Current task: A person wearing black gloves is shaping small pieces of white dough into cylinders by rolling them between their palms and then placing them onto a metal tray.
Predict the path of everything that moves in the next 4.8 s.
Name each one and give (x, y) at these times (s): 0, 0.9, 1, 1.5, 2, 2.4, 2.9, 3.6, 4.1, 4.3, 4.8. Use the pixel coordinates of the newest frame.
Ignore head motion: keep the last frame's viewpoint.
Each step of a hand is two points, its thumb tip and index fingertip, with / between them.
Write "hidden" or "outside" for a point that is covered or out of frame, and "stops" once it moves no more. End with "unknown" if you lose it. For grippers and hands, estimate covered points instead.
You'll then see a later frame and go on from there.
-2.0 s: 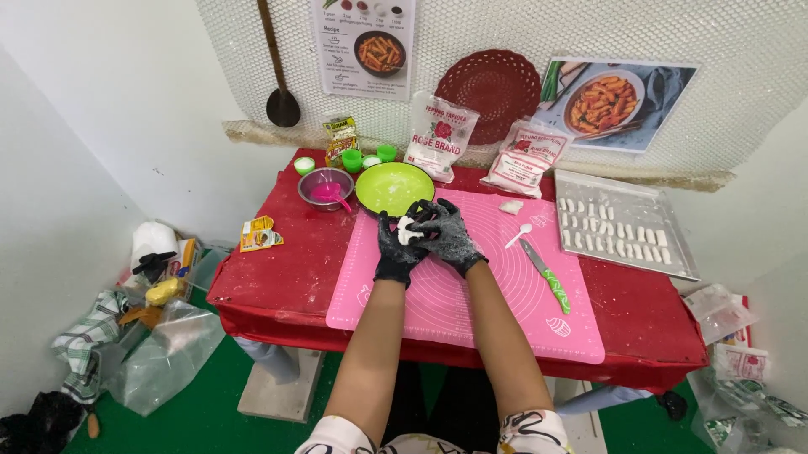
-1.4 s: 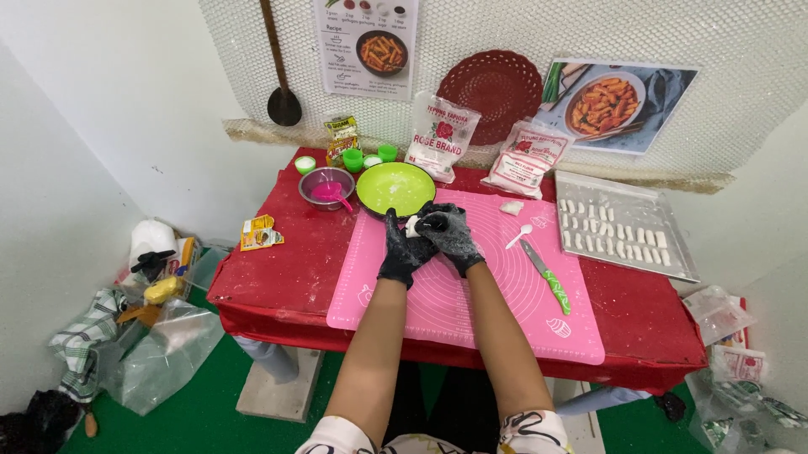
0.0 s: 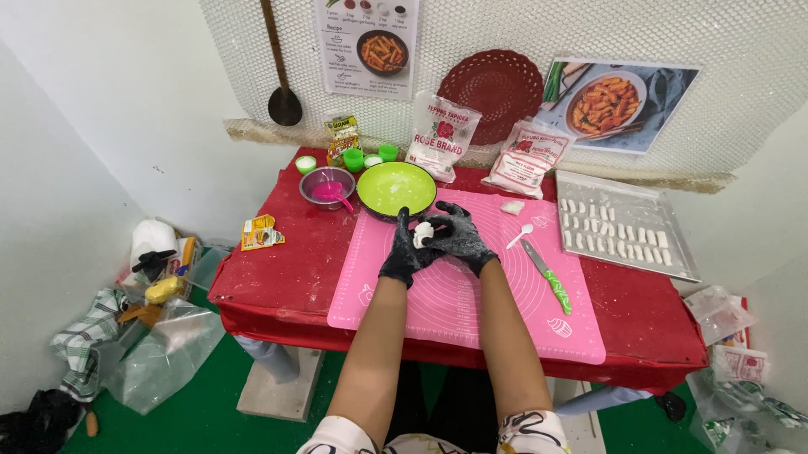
white dough lump: (422, 233) (415, 235) (415, 234) (444, 209) (479, 220) (486, 224) hidden hidden (458, 221) (451, 221) (438, 221)
left hand: (398, 204)/(422, 221) (390, 212)/(428, 215) (389, 213)/(429, 214) (388, 214)/(433, 208) (392, 212)/(433, 208) (394, 212)/(433, 207) (394, 210)/(434, 206) (407, 208)/(448, 213) (411, 209)/(444, 215) (414, 206)/(445, 213) (425, 209)/(442, 214)
right hand: (423, 244)/(426, 219) (415, 247)/(410, 223) (416, 244)/(411, 220) (445, 204)/(449, 198) (504, 198)/(481, 200) (506, 197)/(498, 214) (514, 194)/(505, 221) (502, 178)/(490, 214) (464, 197)/(455, 207) (462, 193)/(459, 200) (464, 188)/(442, 194)

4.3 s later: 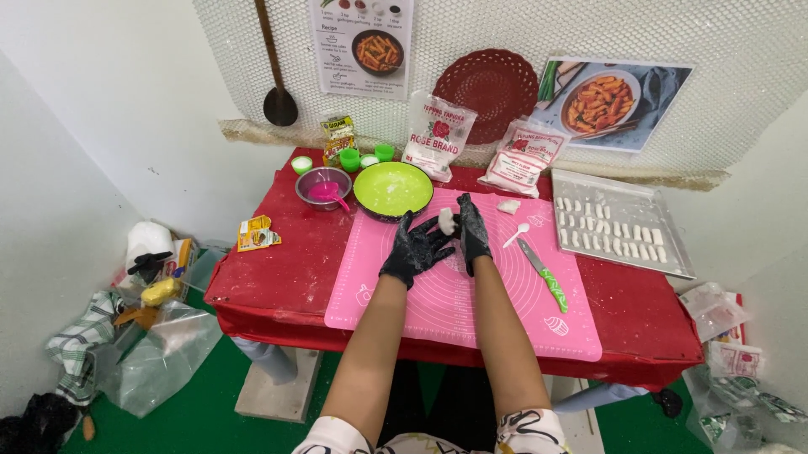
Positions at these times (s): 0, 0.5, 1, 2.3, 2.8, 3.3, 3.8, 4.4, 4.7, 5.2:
white dough lump: (447, 222) (434, 223) (450, 205) (445, 238) (452, 230) (445, 226) (443, 230) (439, 226) (439, 216) (425, 222)
left hand: (410, 208)/(441, 215) (420, 210)/(438, 216) (399, 199)/(436, 199) (382, 205)/(417, 197) (393, 205)/(418, 198) (438, 213)/(441, 213) (449, 216)/(443, 220) (420, 209)/(425, 215) (430, 211)/(432, 212) (420, 206)/(430, 218)
right hand: (458, 194)/(455, 201) (460, 189)/(437, 195) (442, 206)/(448, 197) (439, 239)/(443, 234) (436, 224)/(444, 216) (444, 211)/(441, 208) (449, 206)/(435, 207) (458, 196)/(432, 203) (463, 191)/(430, 201) (479, 191)/(433, 203)

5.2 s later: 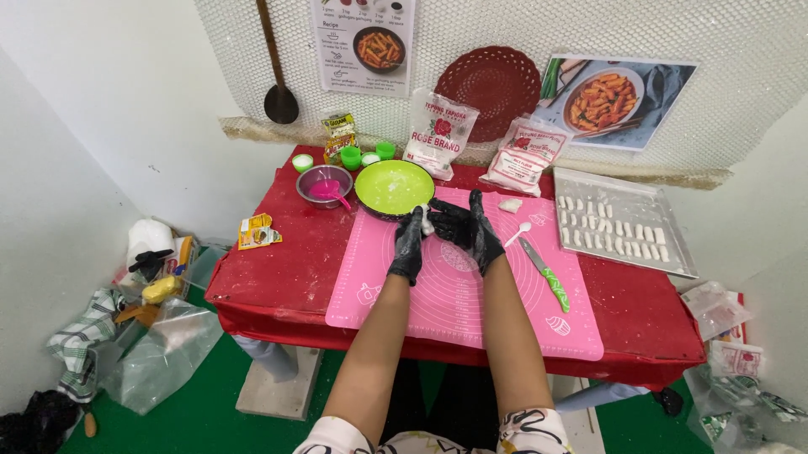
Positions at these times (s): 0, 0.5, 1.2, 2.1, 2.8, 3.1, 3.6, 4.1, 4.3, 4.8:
white dough lump: (425, 221) (415, 228) (417, 235) hidden (416, 238) (422, 245) (420, 241) (418, 236) (427, 233) (448, 230)
left hand: (420, 204)/(431, 216) (406, 199)/(421, 210) (422, 205)/(422, 211) (411, 203)/(409, 226) (408, 210)/(421, 202) (417, 217)/(429, 212) (404, 214)/(413, 213) (404, 207)/(420, 201) (404, 205)/(424, 200) (402, 206)/(428, 204)
right hand: (479, 190)/(434, 201) (477, 189)/(438, 197) (464, 194)/(428, 202) (462, 199)/(430, 207) (457, 195)/(427, 209) (458, 200)/(436, 203) (465, 201)/(438, 204) (462, 199)/(429, 206) (450, 198)/(436, 211) (423, 217)/(429, 217)

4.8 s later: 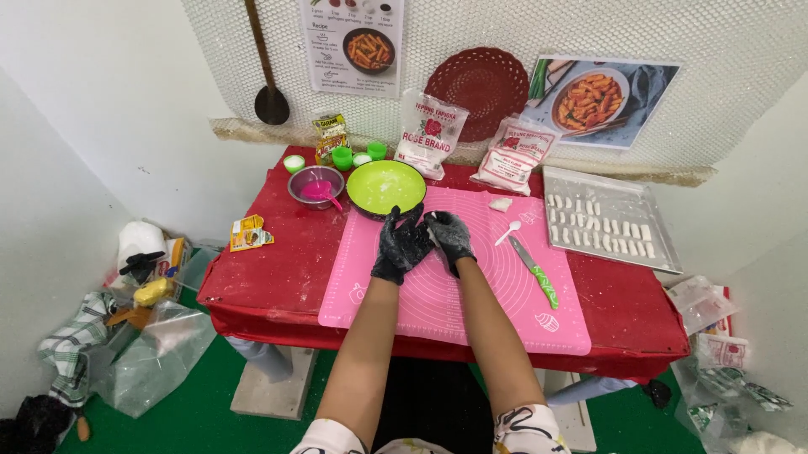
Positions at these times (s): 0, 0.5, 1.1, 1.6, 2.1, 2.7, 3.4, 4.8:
white dough lump: (442, 229) (463, 227) hidden hidden hidden (446, 222) (425, 223) (389, 230)
left hand: (395, 206)/(421, 204) (395, 207)/(430, 200) (396, 207)/(429, 202) (399, 207)/(430, 204) (402, 208)/(427, 204) (404, 208)/(429, 206) (426, 219)/(427, 213) (386, 211)/(394, 227)
right hand: (417, 217)/(422, 217) (475, 200)/(469, 219) (473, 200)/(471, 219) (465, 195)/(463, 217) (470, 196)/(464, 219) (470, 197)/(447, 199) (467, 192)/(426, 199) (492, 194)/(450, 195)

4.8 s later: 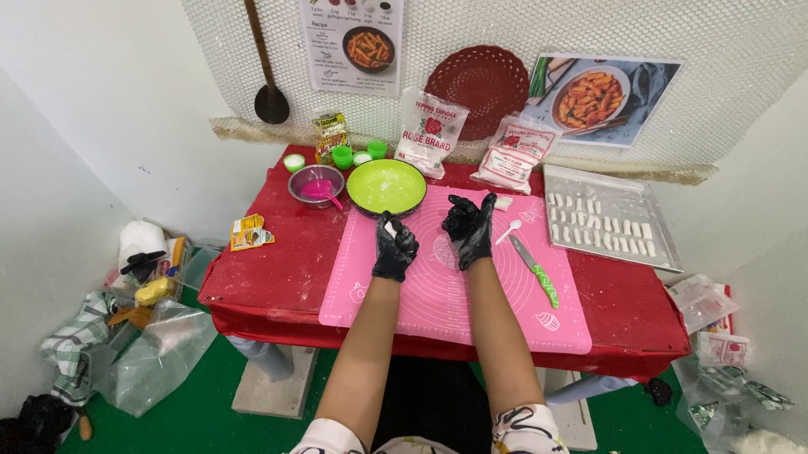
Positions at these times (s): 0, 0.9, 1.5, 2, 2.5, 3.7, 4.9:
white dough lump: (390, 230) hidden hidden (405, 232) (404, 235) hidden (406, 232)
left hand: (387, 211)/(395, 227) (388, 199)/(398, 224) (398, 203)/(402, 228) (401, 206)/(408, 234) (407, 215)/(406, 238) (409, 204)/(420, 225) (403, 208)/(406, 236)

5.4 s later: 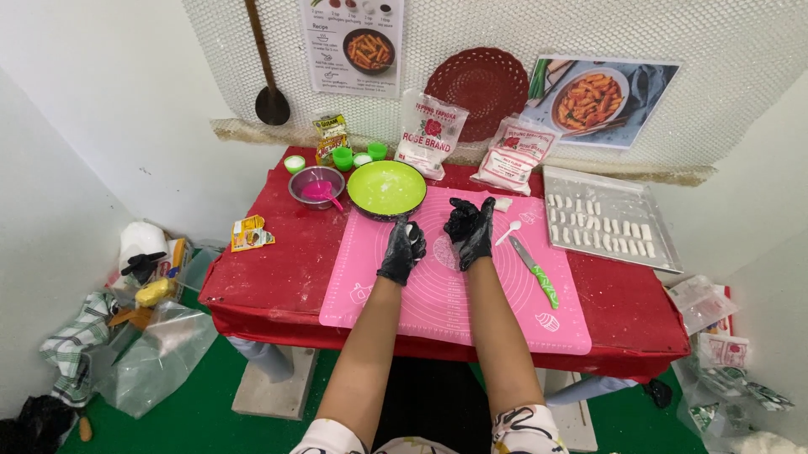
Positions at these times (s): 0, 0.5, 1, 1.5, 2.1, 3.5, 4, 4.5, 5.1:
white dough lump: (410, 232) (411, 234) (426, 230) (432, 219) (443, 224) (440, 215) (441, 215) (448, 214) (459, 209)
left hand: (407, 212)/(412, 237) (406, 214)/(411, 232) (403, 206)/(428, 209) (401, 204)/(430, 210) (401, 208)/(424, 205) (392, 206)/(426, 211) stops
right hand: (493, 196)/(453, 198) (489, 194)/(451, 198) (442, 201)/(431, 211) (417, 220)/(425, 218) (451, 204)/(448, 206) (419, 220)/(437, 209) (421, 220)/(438, 211) (427, 212)/(434, 207) (442, 203)/(445, 200)

